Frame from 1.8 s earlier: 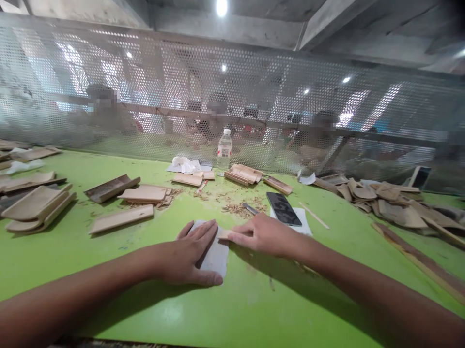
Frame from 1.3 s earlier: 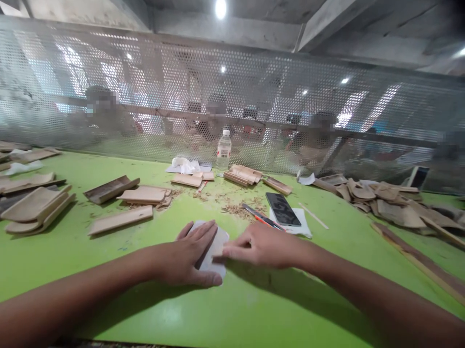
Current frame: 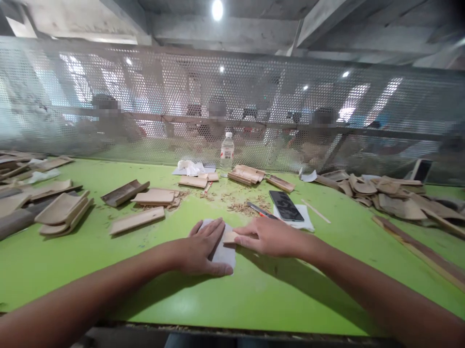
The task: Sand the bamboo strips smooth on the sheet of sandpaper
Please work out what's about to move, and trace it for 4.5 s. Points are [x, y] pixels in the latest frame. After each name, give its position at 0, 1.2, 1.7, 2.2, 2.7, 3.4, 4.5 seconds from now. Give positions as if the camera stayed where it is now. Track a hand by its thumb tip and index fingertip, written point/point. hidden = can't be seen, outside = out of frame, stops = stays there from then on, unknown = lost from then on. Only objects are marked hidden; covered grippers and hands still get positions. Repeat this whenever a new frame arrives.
short pale curved bamboo strip: [231, 238] [235, 238] [230, 253] [228, 256] [235, 238] [239, 235] [239, 235]
right hand: [235, 240]/[235, 242] [238, 247]/[236, 240] [238, 256]/[233, 242] [237, 256]/[231, 241] [239, 245]/[237, 234] [240, 247]/[238, 232] [241, 242]/[237, 243]

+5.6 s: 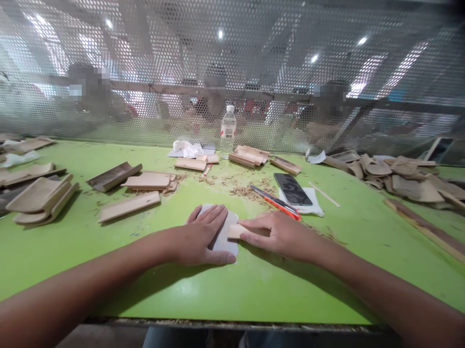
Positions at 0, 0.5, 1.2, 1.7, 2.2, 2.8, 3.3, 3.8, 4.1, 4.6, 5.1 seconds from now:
short pale curved bamboo strip: [237, 231] [237, 229] [236, 232] [236, 233] [241, 218] [234, 236] [241, 220] [237, 233] [235, 239] [243, 223] [237, 238]
right hand: [242, 236]/[235, 227] [240, 237]/[234, 226] [240, 237]/[233, 227] [240, 238]/[234, 226] [245, 220]/[241, 220] [240, 239]/[236, 233] [242, 233]/[242, 218] [241, 240]/[238, 225] [242, 241]/[239, 235] [245, 229]/[245, 221] [241, 242]/[237, 226]

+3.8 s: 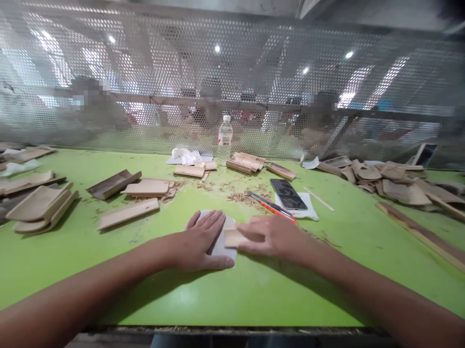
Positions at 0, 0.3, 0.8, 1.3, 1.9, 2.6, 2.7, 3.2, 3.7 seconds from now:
short pale curved bamboo strip: [235, 238] [233, 244] [240, 227] [234, 243] [239, 229] [238, 235] stops
right hand: [239, 244]/[236, 230] [239, 246]/[237, 239] [242, 234]/[243, 226] [239, 246]/[235, 231] [241, 238]/[240, 229] [238, 242]/[235, 231] stops

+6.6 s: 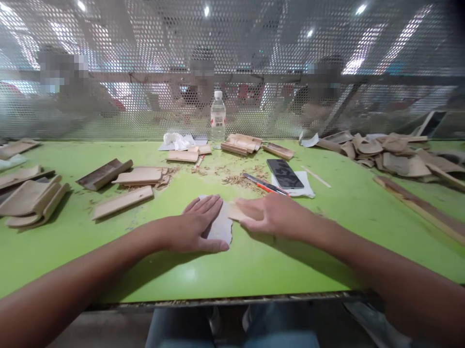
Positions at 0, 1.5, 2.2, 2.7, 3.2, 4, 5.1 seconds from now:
short pale curved bamboo strip: [238, 212] [240, 213] [229, 234] [236, 214] [230, 228] stops
right hand: [243, 226]/[234, 207] [244, 224]/[239, 209] [235, 232]/[236, 235] [237, 219]/[242, 224] [233, 227]/[236, 230] [235, 229]/[233, 230] [234, 231]/[236, 232]

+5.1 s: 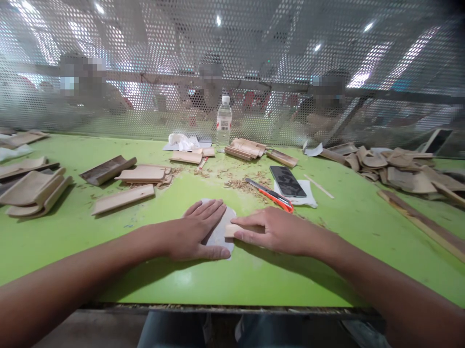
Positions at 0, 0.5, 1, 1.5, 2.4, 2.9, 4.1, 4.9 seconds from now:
short pale curved bamboo strip: [233, 231] [250, 224] [237, 215] [235, 220] [231, 229] hidden [234, 217] [231, 229]
right hand: [234, 234]/[235, 236] [242, 207]/[256, 243] [234, 228]/[236, 213] unknown

